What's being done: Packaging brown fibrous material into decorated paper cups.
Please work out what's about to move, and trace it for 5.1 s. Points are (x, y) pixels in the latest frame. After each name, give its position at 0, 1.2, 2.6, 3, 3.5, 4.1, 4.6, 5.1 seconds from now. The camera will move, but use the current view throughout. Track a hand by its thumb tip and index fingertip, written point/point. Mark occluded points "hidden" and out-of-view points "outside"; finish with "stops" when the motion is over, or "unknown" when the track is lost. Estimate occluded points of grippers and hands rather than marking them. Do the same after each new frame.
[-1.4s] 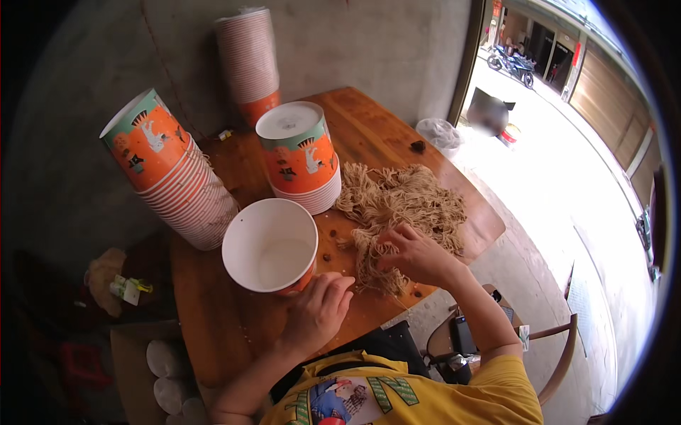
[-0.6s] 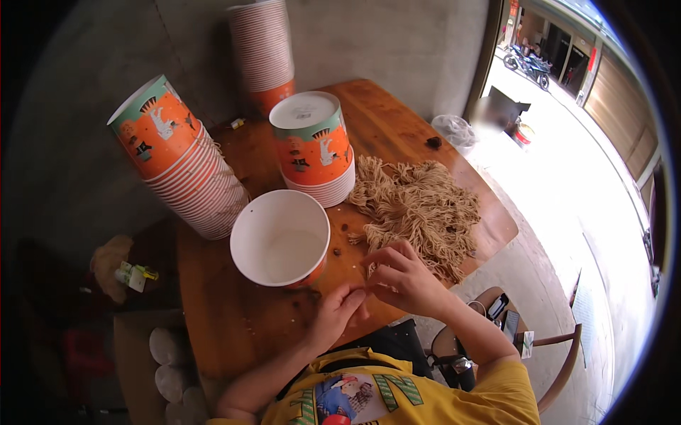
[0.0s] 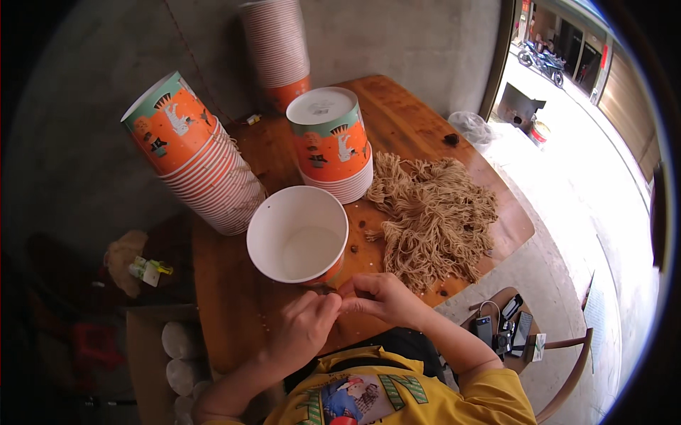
strand of brown twine: (339, 296) (328, 269) (340, 258) (333, 245) (357, 230) (351, 247) (355, 239) (354, 240)
left hand: (334, 312)/(331, 309) (320, 268)/(324, 254) (332, 251)/(346, 241) (346, 242)/(351, 243) (347, 242)/(351, 247) (345, 245)/(350, 239) (339, 249)/(342, 236) (339, 240)/(341, 222)
right hand: (343, 309)/(342, 298) (333, 265)/(342, 264) (353, 263)/(336, 261) (338, 250)/(325, 247) (355, 248)/(346, 223) (348, 262)/(351, 246) (369, 241)/(361, 232) (348, 252)/(355, 237)

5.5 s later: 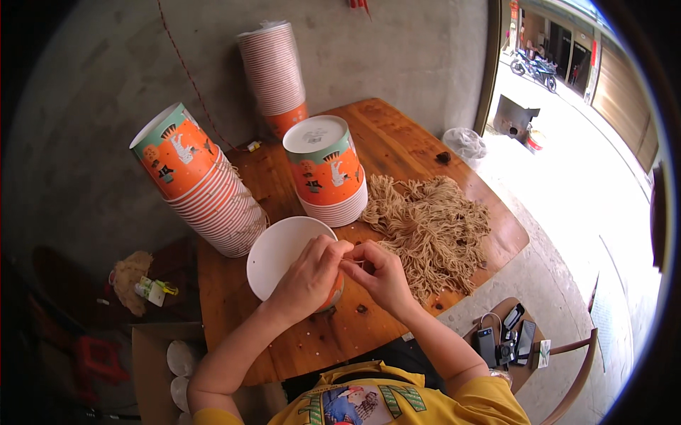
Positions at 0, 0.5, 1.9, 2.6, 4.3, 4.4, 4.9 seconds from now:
orange and green paper cup: (295, 263) (294, 264) (296, 263) (296, 264) (315, 265) stops
strand of brown twine: (352, 261) (346, 258) (349, 262) (337, 260) (327, 292) (323, 293) (306, 283)
left hand: (337, 259)/(346, 244) (331, 262)/(337, 242) (337, 265)/(332, 249) (340, 262)/(333, 242) (299, 309)/(299, 303) (298, 311)/(297, 305) (305, 302)/(298, 302)
right hand: (343, 264)/(347, 258) (339, 264)/(344, 261) (346, 268)/(353, 267) (352, 268)/(349, 259) (340, 285)/(339, 277) (334, 286)/(333, 278) (313, 276)/(316, 270)

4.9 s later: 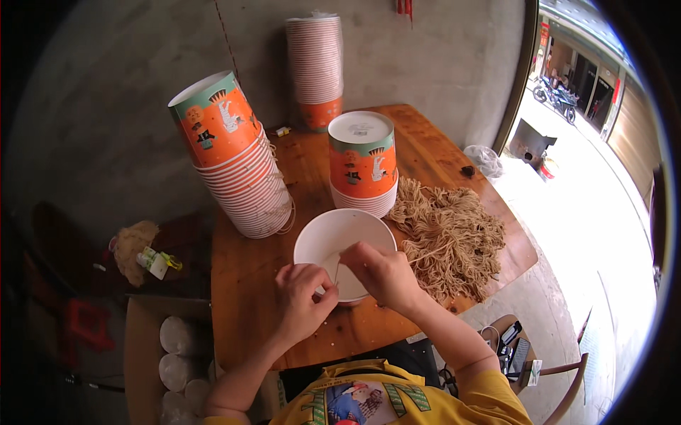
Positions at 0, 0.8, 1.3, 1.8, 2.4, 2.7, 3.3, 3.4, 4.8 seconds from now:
orange and green paper cup: (345, 256) (333, 269) (334, 267) (334, 266) (344, 266) (337, 264) (328, 263) (328, 264) (347, 268)
strand of brown twine: (337, 270) (344, 234) (355, 247) (358, 242) (374, 234) (368, 236) (352, 225) (352, 226) (381, 247)
left hand: (332, 290)/(325, 289) (278, 270)/(283, 268) (325, 277)/(330, 259) (368, 281)/(372, 284) (370, 262)/(370, 262) (368, 298)/(361, 285) (342, 298)/(345, 272) (343, 298)/(346, 272) (376, 256)/(376, 262)
right hand: (348, 263)/(352, 258) (426, 226)/(415, 215) (419, 252)/(409, 247) (402, 243)/(399, 238) (390, 265)/(382, 251) (389, 280)/(390, 280) (356, 292)/(367, 289) (355, 291)/(368, 290) (395, 283)/(399, 279)

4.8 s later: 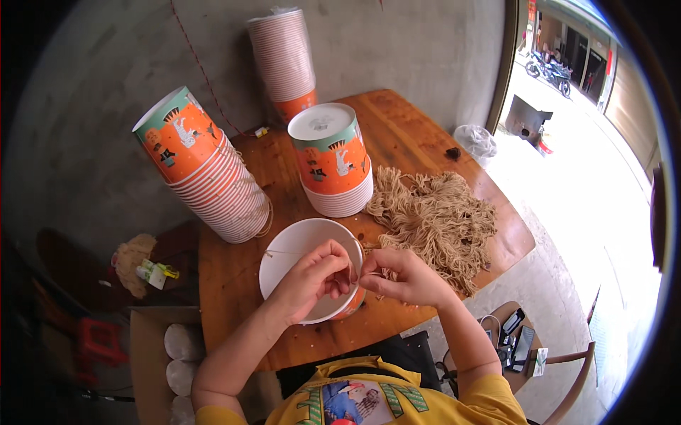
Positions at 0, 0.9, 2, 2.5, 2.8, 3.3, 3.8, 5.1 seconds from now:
strand of brown twine: (346, 246) (340, 259) (319, 261) (323, 261) (337, 255) stops
left hand: (342, 257)/(342, 263) (353, 271)/(357, 269) (346, 266)/(353, 262) (347, 275)/(347, 261) (348, 275)/(344, 254) (347, 280)/(347, 266) (344, 277)/(342, 270) (342, 274)/(342, 272)
right hand: (364, 285)/(368, 280) (358, 283)/(359, 274) (350, 285)/(359, 280) (363, 275)/(362, 264) (358, 279)/(361, 269) (359, 278)/(364, 270) (360, 279)/(365, 273) (354, 280)/(359, 274)

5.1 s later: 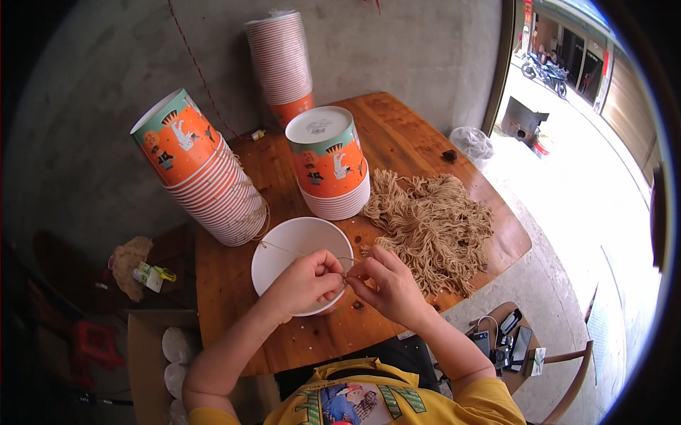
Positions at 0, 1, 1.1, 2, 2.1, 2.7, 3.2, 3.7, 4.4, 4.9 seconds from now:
left hand: (340, 277)/(340, 275) (338, 278)/(337, 272) (335, 273)/(334, 268) (341, 281)/(337, 266) (340, 281)/(336, 261) (344, 278)/(334, 255) (346, 280)/(338, 256) (347, 282)/(344, 258) (344, 277)/(340, 275) (344, 276)/(343, 276)

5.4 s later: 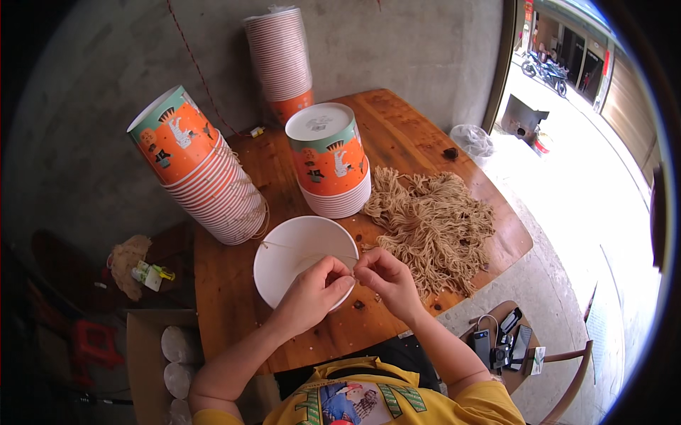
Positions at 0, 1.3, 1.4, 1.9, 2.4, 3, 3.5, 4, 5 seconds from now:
orange and green paper cup: (305, 266) (302, 266) (302, 266) (305, 265) (308, 265) (307, 269) (234, 266) (164, 101) (173, 136)
strand of brown twine: (334, 255) (337, 261) (338, 261) (348, 277) (338, 284) (326, 287) (249, 185) (197, 101) hidden
left hand: (351, 280)/(347, 279) (343, 279)/(339, 277) (343, 279)/(340, 276) (342, 284)/(335, 275) (341, 308)/(326, 303) (308, 304)/(304, 302) (173, 209)/(182, 204) (145, 126)/(114, 107) (193, 217)/(177, 201)
right hand: (358, 274)/(360, 269) (358, 288)/(354, 269) (356, 287)/(354, 271) (372, 293)/(373, 278) (343, 281)/(342, 275) (343, 274)/(342, 266) (282, 308)/(278, 235) (199, 87)/(208, 82) (302, 138)/(308, 124)

